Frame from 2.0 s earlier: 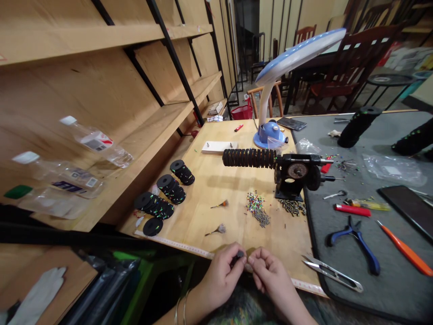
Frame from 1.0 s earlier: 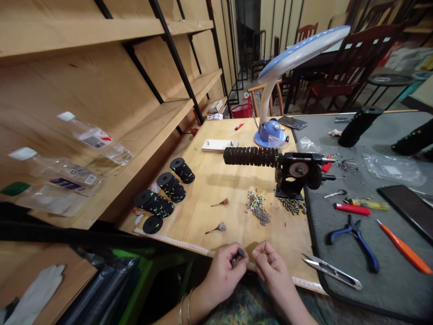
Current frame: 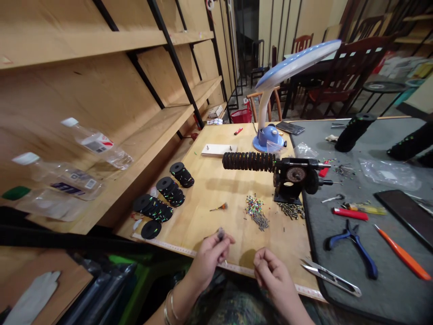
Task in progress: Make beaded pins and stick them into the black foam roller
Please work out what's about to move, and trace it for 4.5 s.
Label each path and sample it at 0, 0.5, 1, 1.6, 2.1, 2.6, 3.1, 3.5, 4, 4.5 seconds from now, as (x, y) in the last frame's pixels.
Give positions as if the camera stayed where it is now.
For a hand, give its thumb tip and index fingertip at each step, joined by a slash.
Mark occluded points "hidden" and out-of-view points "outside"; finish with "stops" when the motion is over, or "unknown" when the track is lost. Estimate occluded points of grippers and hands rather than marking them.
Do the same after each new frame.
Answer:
grey-tipped bundle of bead wires: (221, 237) (229, 244) (230, 245) (222, 223) (218, 210) (220, 213) (224, 215) (232, 255) stops
orange-tipped bundle of bead wires: (221, 208) (221, 208) (221, 208) (224, 204) (233, 220) (234, 220) (230, 215) (238, 254) stops
left hand: (231, 236)/(232, 241) (245, 247)/(240, 253) (241, 245)/(241, 252) (220, 209)/(221, 210) (225, 212)/(226, 209) (228, 223)/(233, 223) (232, 219)/(233, 221) (247, 258)/(244, 262) stops
right hand: (254, 255)/(254, 265) (251, 259)/(252, 267) (240, 251)/(242, 262) (254, 242)/(252, 252) (256, 240)/(254, 249) (254, 241)/(252, 250) (261, 239)/(256, 248) (255, 249)/(250, 259) (247, 256)/(246, 263) (249, 255)/(248, 263)

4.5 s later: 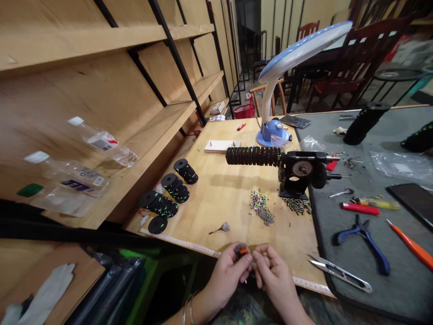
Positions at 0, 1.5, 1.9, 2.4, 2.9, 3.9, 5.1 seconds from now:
grey-tipped bundle of bead wires: (239, 251) (234, 252) (234, 252) (234, 250) (236, 253) (239, 258) (232, 242)
orange-tipped bundle of bead wires: (244, 253) (238, 254) (238, 253) (238, 252) (240, 256) (244, 260) (239, 244)
left hand: (254, 253)/(247, 258) (250, 252)/(243, 261) (251, 253)/(243, 261) (250, 252)/(243, 260) (253, 253)/(244, 261) (252, 262)/(252, 266) (245, 250)/(244, 246)
right hand: (255, 250)/(253, 258) (253, 258)/(253, 265) (255, 259)/(253, 265) (254, 260)/(252, 265) (253, 258)/(250, 258) (259, 244)/(260, 253) (251, 253)/(256, 265)

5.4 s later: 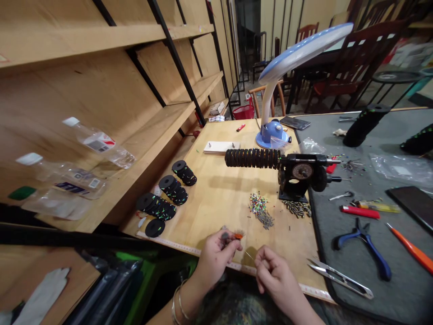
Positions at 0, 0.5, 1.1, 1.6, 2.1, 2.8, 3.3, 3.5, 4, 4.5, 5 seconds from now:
grey-tipped bundle of bead wires: (225, 238) (205, 209) (239, 245) (238, 245) (240, 249) (247, 263) (248, 263) (245, 261) (242, 259) stops
orange-tipped bundle of bead wires: (236, 237) (214, 205) (215, 212) stops
left hand: (240, 241)/(235, 246) (214, 208)/(215, 210) (257, 251)/(257, 249) (253, 245)/(252, 254) (257, 256)/(252, 253) (258, 264)/(248, 271) (260, 264)/(251, 272) (257, 261)/(249, 269) (254, 260)/(246, 267) (256, 264)/(248, 267) (255, 262)/(249, 265)
right hand: (253, 259)/(257, 267) (260, 250)/(260, 262) (258, 252)/(259, 262) (281, 247)/(275, 234) (254, 263)/(258, 275) (257, 260)/(257, 269) (256, 259)/(256, 269) (257, 260)/(257, 269) (251, 267)/(255, 282) (247, 274)/(257, 286) (245, 273)/(253, 287)

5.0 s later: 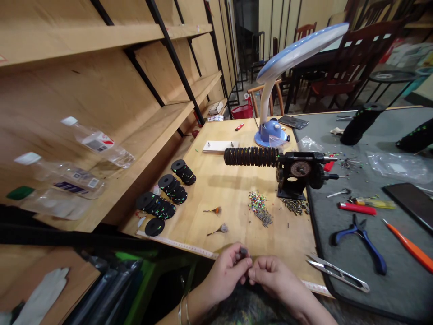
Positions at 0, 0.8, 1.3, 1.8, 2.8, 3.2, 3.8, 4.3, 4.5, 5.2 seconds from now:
grey-tipped bundle of bead wires: (242, 254) (243, 256) (244, 258) (244, 257) (239, 259) (238, 241) (228, 237) (239, 246) (235, 246) (240, 251)
left hand: (255, 258)/(248, 262) (255, 261)/(249, 263) (251, 264)/(249, 265) (255, 261)/(248, 264) (253, 262)/(252, 263) (247, 243)/(246, 246) (239, 238)/(238, 242) (257, 251)/(252, 256) (253, 249)/(249, 254) (250, 252)/(244, 257)
right hand: (244, 269)/(252, 283) (250, 262)/(255, 278) (252, 261)/(257, 277) (257, 253)/(255, 269) (255, 254)/(262, 272) (256, 262)/(262, 270) (263, 258)/(268, 269) (261, 262)/(266, 271) (262, 258)/(258, 255) (256, 256)/(261, 266)

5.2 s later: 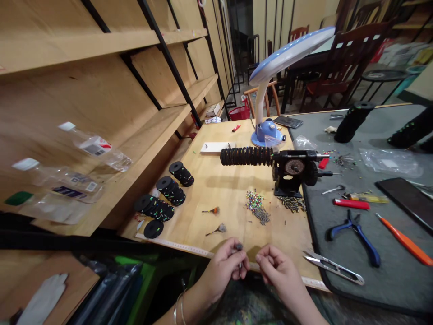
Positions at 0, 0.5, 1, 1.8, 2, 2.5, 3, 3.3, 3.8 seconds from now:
grey-tipped bundle of bead wires: (238, 249) (246, 256) (248, 256) (242, 249) stops
left hand: (247, 249)/(242, 255) (256, 258)/(250, 264) (257, 257)/(251, 264) (253, 250)/(247, 256) (254, 249)/(247, 257) (254, 250)/(247, 259) (253, 245)/(248, 254) (249, 248)/(248, 254) (248, 249)/(249, 253)

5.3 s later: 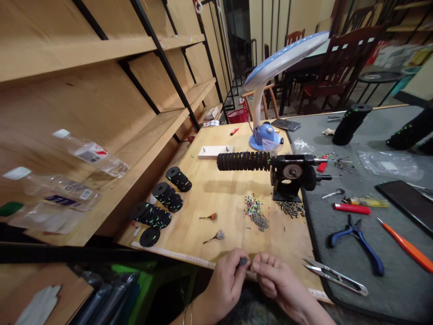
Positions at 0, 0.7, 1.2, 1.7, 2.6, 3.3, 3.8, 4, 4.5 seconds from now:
grey-tipped bundle of bead wires: (242, 263) (244, 265) (241, 267) (234, 245) (236, 251) (234, 253) (230, 217) (236, 217) (233, 224)
left hand: (244, 262)/(249, 267) (249, 266)/(250, 271) (253, 266)/(254, 270) (244, 244)/(245, 246) (255, 253)/(250, 259) (246, 255)/(247, 262) (227, 219)/(230, 220) (236, 220)/(238, 218) (285, 212)/(289, 215)
right hand: (253, 261)/(259, 272) (260, 251)/(262, 262) (258, 255)/(261, 266) (256, 267)/(258, 273) (256, 260)/(261, 271) (249, 262)/(253, 270) (272, 252)/(271, 261) (281, 254)/(279, 262) (285, 259)/(282, 266)

